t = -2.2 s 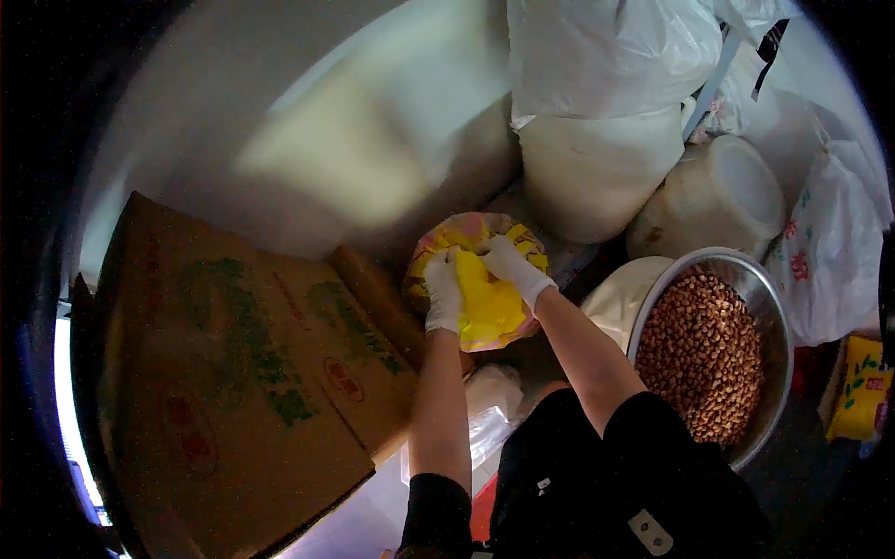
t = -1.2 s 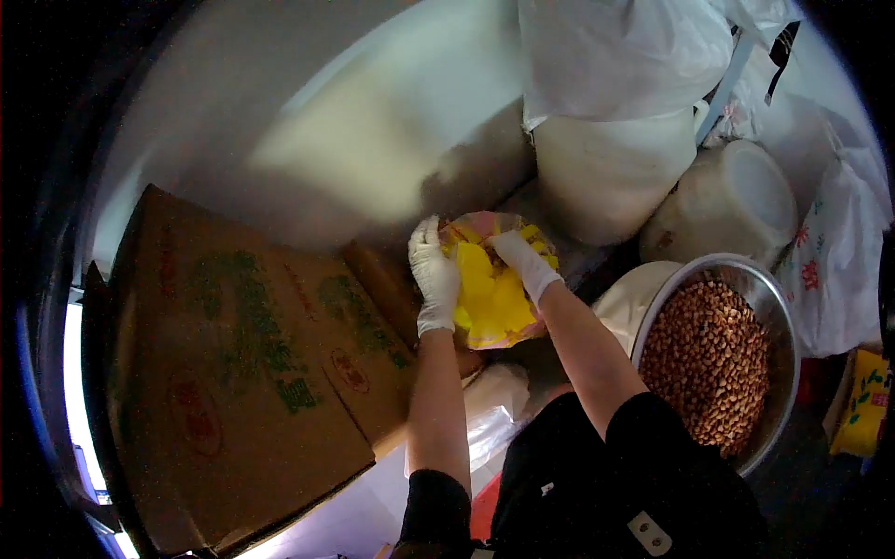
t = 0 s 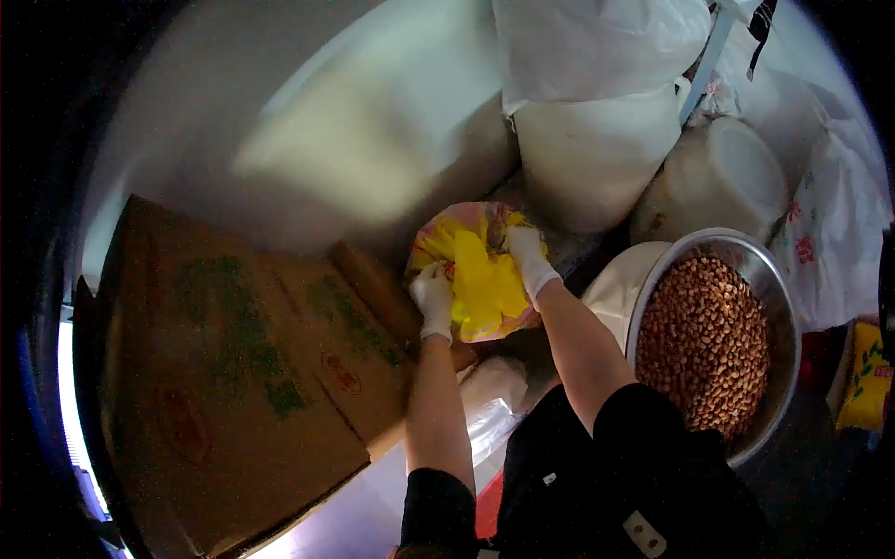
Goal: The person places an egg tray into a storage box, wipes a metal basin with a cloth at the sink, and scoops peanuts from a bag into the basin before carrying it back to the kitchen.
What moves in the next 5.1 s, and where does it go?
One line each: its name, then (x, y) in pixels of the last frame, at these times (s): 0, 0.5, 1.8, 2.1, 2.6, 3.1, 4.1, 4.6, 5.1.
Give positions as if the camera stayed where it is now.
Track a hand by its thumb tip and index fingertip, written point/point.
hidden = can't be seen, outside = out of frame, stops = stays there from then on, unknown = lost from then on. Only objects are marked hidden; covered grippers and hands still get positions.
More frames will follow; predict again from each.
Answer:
red string: (488, 232) hidden (465, 261) (463, 265) (458, 266) (480, 281) (527, 315) (515, 281) (488, 291)
left hand: (442, 270)/(441, 265) (457, 277)/(452, 270) (469, 284)/(467, 283) (436, 268)/(446, 278) (433, 281)/(442, 295) (503, 311)/(500, 308) (480, 297)/(484, 285) (484, 285)/(480, 283) (479, 298)/(475, 293)
right hand: (502, 233)/(500, 238) (513, 227)/(504, 239) (459, 233)/(460, 229) (468, 240)/(470, 237) (478, 245)/(476, 242) (487, 265)/(471, 259) (489, 287)/(485, 280) (498, 280)/(499, 262) (512, 291)/(515, 282)

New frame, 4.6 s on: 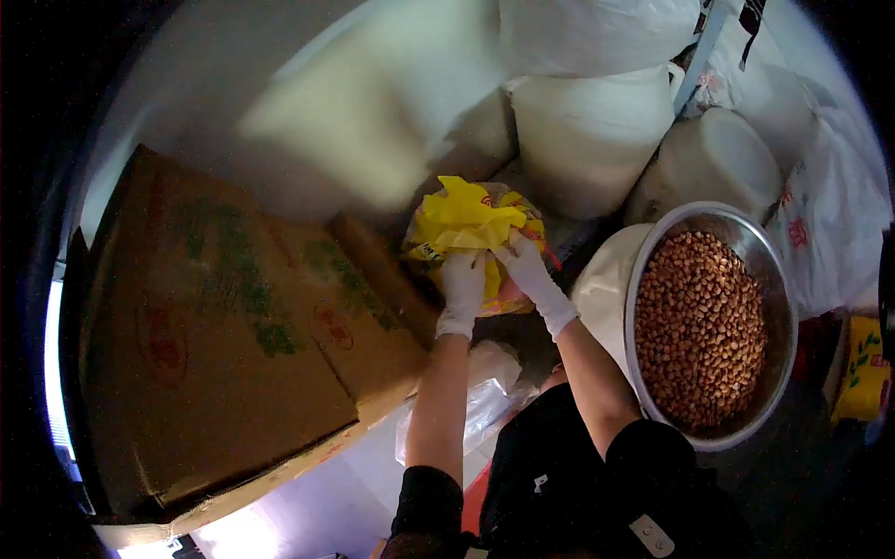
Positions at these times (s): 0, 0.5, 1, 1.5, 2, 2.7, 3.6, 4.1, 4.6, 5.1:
red string: (512, 252) (485, 261) (465, 257) (520, 237) (466, 262) (469, 259) (510, 282) (506, 255) (492, 258) (474, 256)
left hand: (482, 254)/(477, 252) (475, 268)/(471, 263) (444, 265)/(445, 266) (446, 277)/(446, 279) (441, 280)/(444, 286) (444, 264)/(440, 267) (467, 265)/(468, 252) (481, 253)/(475, 248) (479, 257)/(477, 252) (439, 250)/(436, 249)
right hand: (495, 250)/(496, 233) (508, 261)/(512, 253) (522, 231)/(518, 225) (582, 221)/(580, 212) (503, 231)/(501, 229) (495, 255)/(491, 247) (489, 257)/(484, 248) (490, 252)/(493, 235) (492, 255)/(490, 235) (497, 258)/(497, 242)

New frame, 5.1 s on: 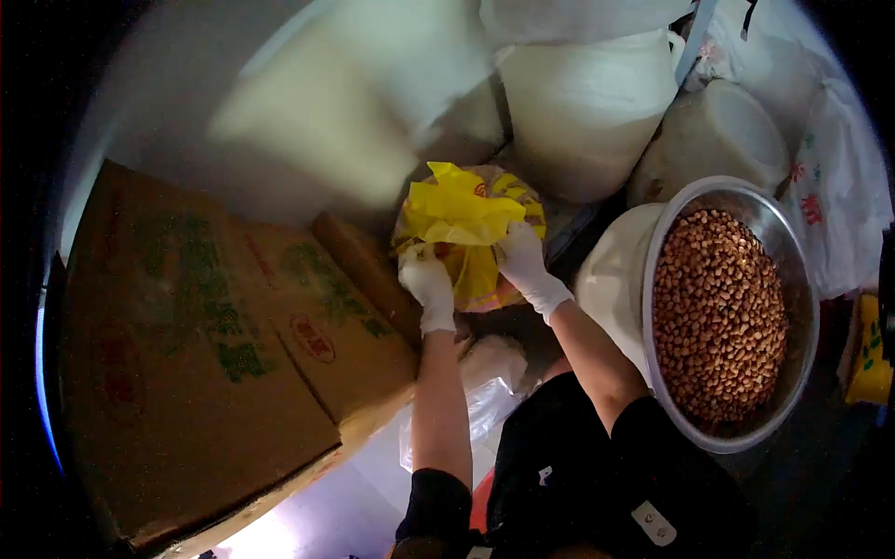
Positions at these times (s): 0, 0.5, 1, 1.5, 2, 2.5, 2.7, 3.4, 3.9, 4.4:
metal basin of peanuts: (730, 313) (730, 313) (738, 312) (615, 403) (449, 556) outside outside outside outside outside
left hand: (429, 243)/(426, 243) (484, 322)/(452, 297) (674, 369)/(662, 383) (559, 535)/(550, 521) outside outside unknown
right hand: (494, 248)/(492, 230) (512, 358)/(519, 333) (813, 310)/(814, 301) (776, 303)/(768, 267) (468, 486)/(477, 475) outside outside outside outside outside

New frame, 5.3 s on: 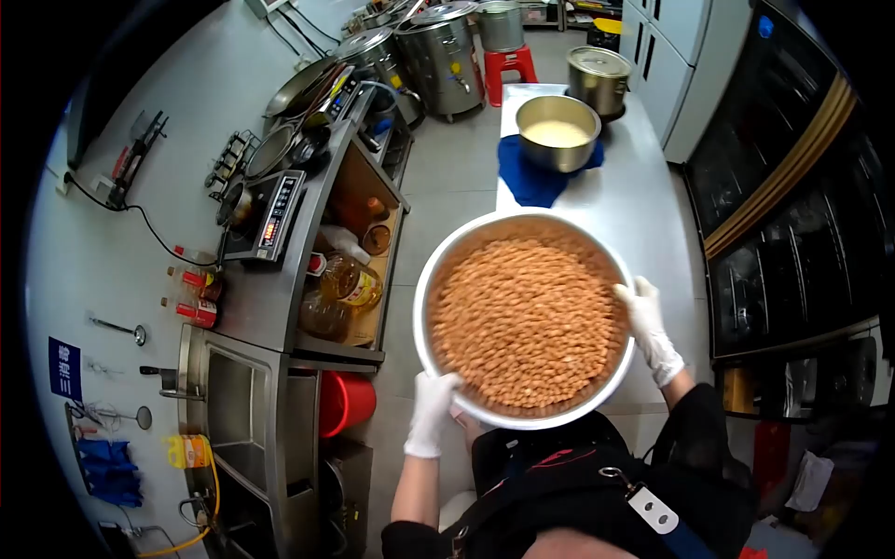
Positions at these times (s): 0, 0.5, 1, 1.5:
metal basin of peanuts: (526, 317) (548, 298) (556, 270) (556, 270)
left hand: (457, 379)/(461, 365) (470, 290)/(482, 288) (357, 260)/(362, 267) (315, 158)/(322, 165)
right hand: (619, 290)/(617, 283) (642, 346)/(642, 351) (665, 303)/(682, 321) (369, 69)/(367, 65)

